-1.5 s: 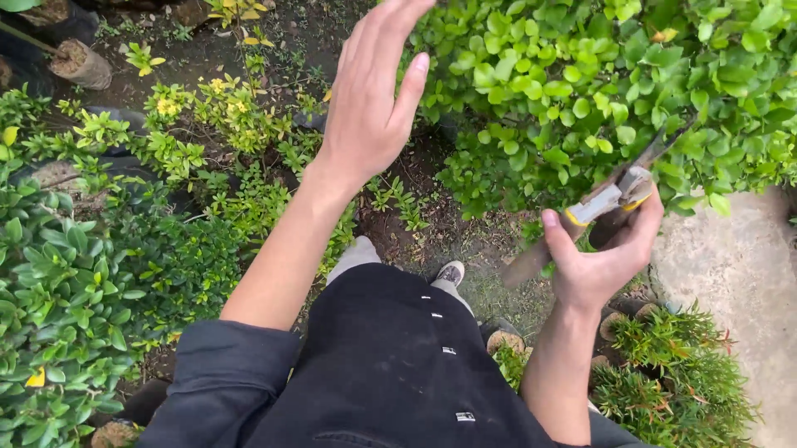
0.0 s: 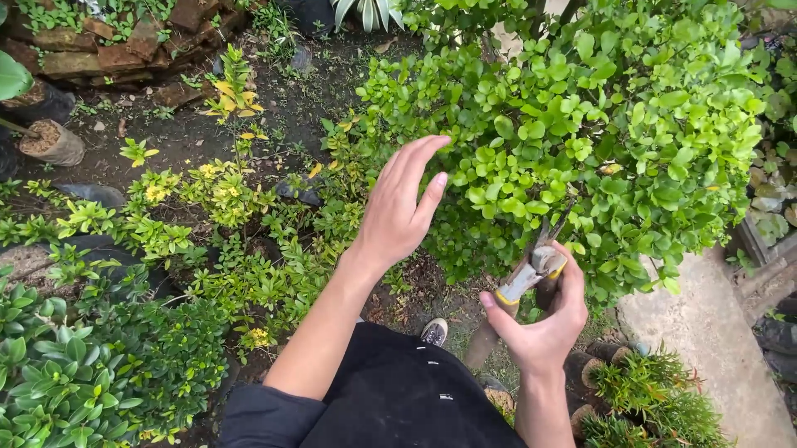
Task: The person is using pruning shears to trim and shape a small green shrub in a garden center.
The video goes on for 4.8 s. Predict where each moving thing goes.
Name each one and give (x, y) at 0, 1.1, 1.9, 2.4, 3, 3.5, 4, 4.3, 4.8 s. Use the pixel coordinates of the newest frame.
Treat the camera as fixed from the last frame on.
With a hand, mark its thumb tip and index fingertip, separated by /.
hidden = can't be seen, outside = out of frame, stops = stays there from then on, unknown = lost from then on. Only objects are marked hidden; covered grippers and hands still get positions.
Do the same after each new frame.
pruning shears with yellow-trimmed handles: (528, 276) (460, 294) (410, 233) (399, 220) (421, 229) (408, 211) (410, 214) (415, 220) (487, 299)
left hand: (444, 176)/(446, 140) (340, 214)/(344, 210) (369, 196)/(367, 193) (363, 196)/(364, 195) (371, 188)/(367, 184) (380, 192)/(381, 188) (370, 191)/(368, 185) (365, 187)/(365, 173) (404, 195)/(405, 181)
right hand: (485, 293)/(550, 245) (443, 308)/(441, 266) (401, 230)/(405, 242) (390, 216)/(394, 225) (416, 229)/(416, 241) (399, 209)/(403, 219) (403, 211)/(405, 223) (410, 226)/(410, 234) (485, 314)/(474, 283)

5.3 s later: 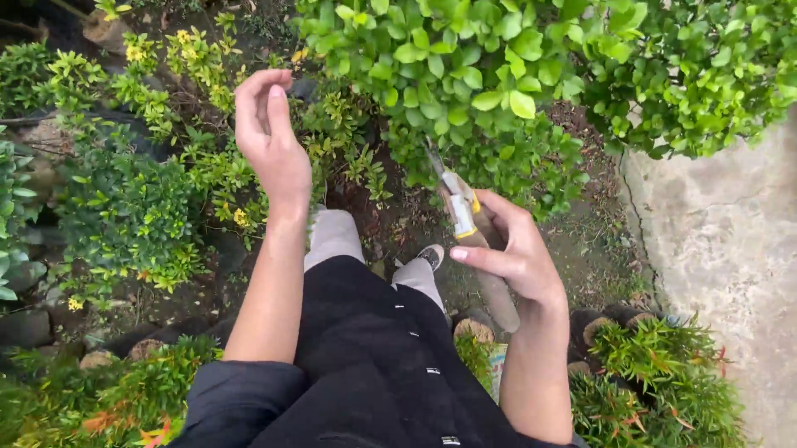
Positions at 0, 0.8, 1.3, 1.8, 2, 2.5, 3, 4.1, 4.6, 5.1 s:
pruning shears with yellow-trimmed handles: (467, 227) (590, 204) outside outside outside outside outside outside outside outside
left hand: (279, 94)/(283, 76) (409, 5)/outside unknown
right hand: (453, 253)/(448, 207) (575, 228)/(573, 176) outside/(760, 90) outside outside outside outside outside outside outside

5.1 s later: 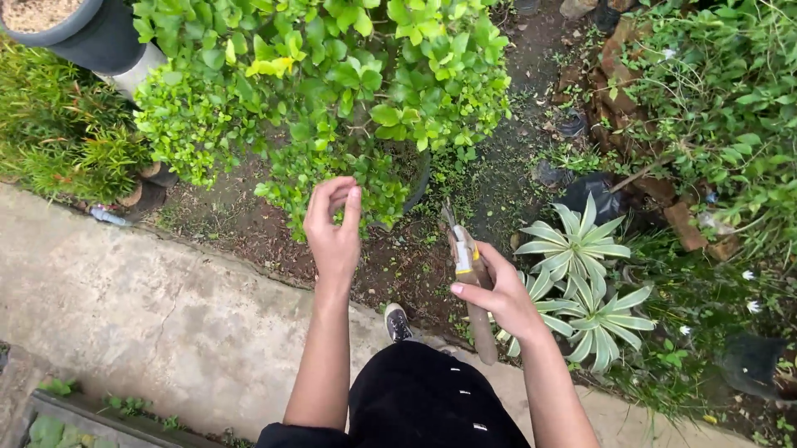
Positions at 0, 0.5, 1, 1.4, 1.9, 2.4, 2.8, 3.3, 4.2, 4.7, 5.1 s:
pruning shears with yellow-trimmed handles: (468, 269) (493, 263) (526, 259) (503, 209) (498, 172) (517, 118) (521, 110) (574, 44) outside outside outside
left hand: (350, 192)/(350, 177) (397, 224)/(391, 209) (473, 259)/(480, 246) (453, 211)/(454, 201) (463, 187)/(459, 182) (485, 141)/(485, 130) (491, 115)/(489, 105) (524, 42)/(517, 38) outside outside outside
right hand: (456, 292)/(458, 251) (486, 283)/(479, 244) (520, 276)/(511, 248) (490, 216)/(499, 190) (487, 179)/(485, 157) (512, 131)/(491, 113) (524, 123)/(492, 104) (569, 59)/(539, 26) outside outside outside

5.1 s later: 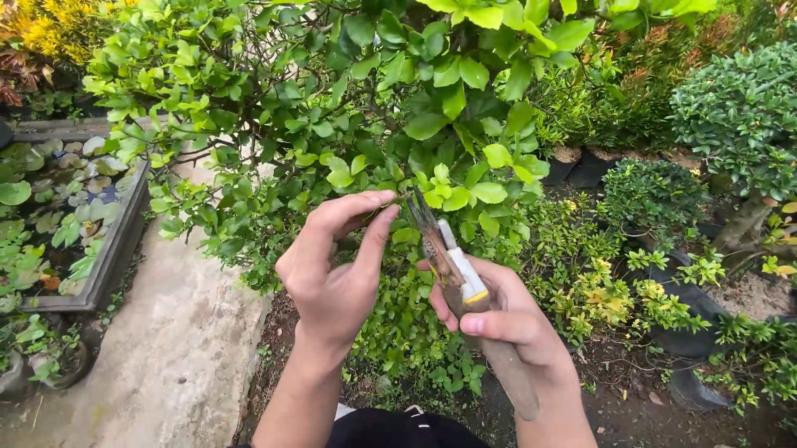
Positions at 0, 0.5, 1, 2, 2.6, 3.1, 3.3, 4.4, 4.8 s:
pruning shears with yellow-trimmed handles: (463, 281) (442, 274) (505, 329) (477, 334) (413, 284) (423, 318) (462, 356) (530, 312) (614, 312)
left hand: (395, 212)/(376, 197) (382, 210)/(364, 198) (345, 226)/(339, 213) (377, 222)/(378, 214) (341, 219)/(349, 215) (308, 227)/(308, 221) (314, 242)/(309, 242) (433, 280)/(441, 276) (452, 259)/(461, 259)
right hand: (466, 327)/(419, 269) (437, 313)/(412, 267) (515, 372)/(451, 304) (476, 367)/(441, 303) (422, 316)/(378, 283) (432, 355)/(381, 313) (469, 387)/(421, 332) (503, 332)/(549, 277) (590, 333)/(621, 279)

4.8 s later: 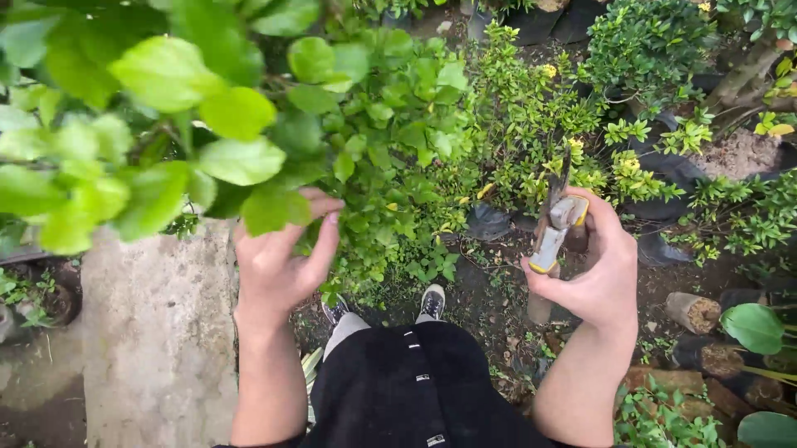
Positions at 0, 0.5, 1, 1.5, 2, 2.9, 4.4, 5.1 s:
pruning shears with yellow-trimmed handles: (553, 236) (591, 243) (537, 252) (511, 205) (551, 167) (529, 156) outside outside
left hand: (331, 210)/(342, 209) (345, 225)/(359, 224) (332, 216)/(344, 208) (344, 205)/(345, 201) (354, 179)/(353, 174) (405, 185)/(409, 160) unknown
right hand: (524, 263)/(564, 196) (561, 264)/(600, 198) (511, 273)/(549, 202) (491, 233)/(510, 160) (538, 198)/(536, 128) (526, 187)/(507, 124) (615, 29)/outside outside

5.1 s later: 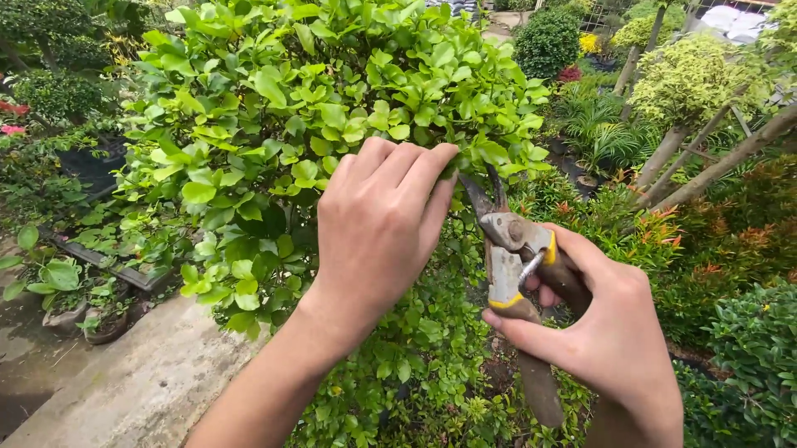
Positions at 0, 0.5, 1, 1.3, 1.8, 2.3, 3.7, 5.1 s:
pruning shears with yellow-trimmed handles: (517, 264) (512, 251) (573, 312) (510, 306) (423, 297) (420, 285) (329, 264) (342, 261)
left hand: (452, 171)/(449, 150) (455, 165)/(455, 155) (360, 184)/(373, 152) (344, 213)/(332, 185) (354, 188)/(348, 190) (345, 163)/(339, 180) (231, 134)/(226, 137) (222, 192)/(206, 153)
right hand: (487, 320)/(514, 236) (487, 302)/(508, 234) (540, 351)/(550, 277) (477, 355)/(516, 273) (396, 347)/(434, 275) (397, 332)/(432, 270) (299, 312)/(352, 255) (318, 302)/(373, 230)

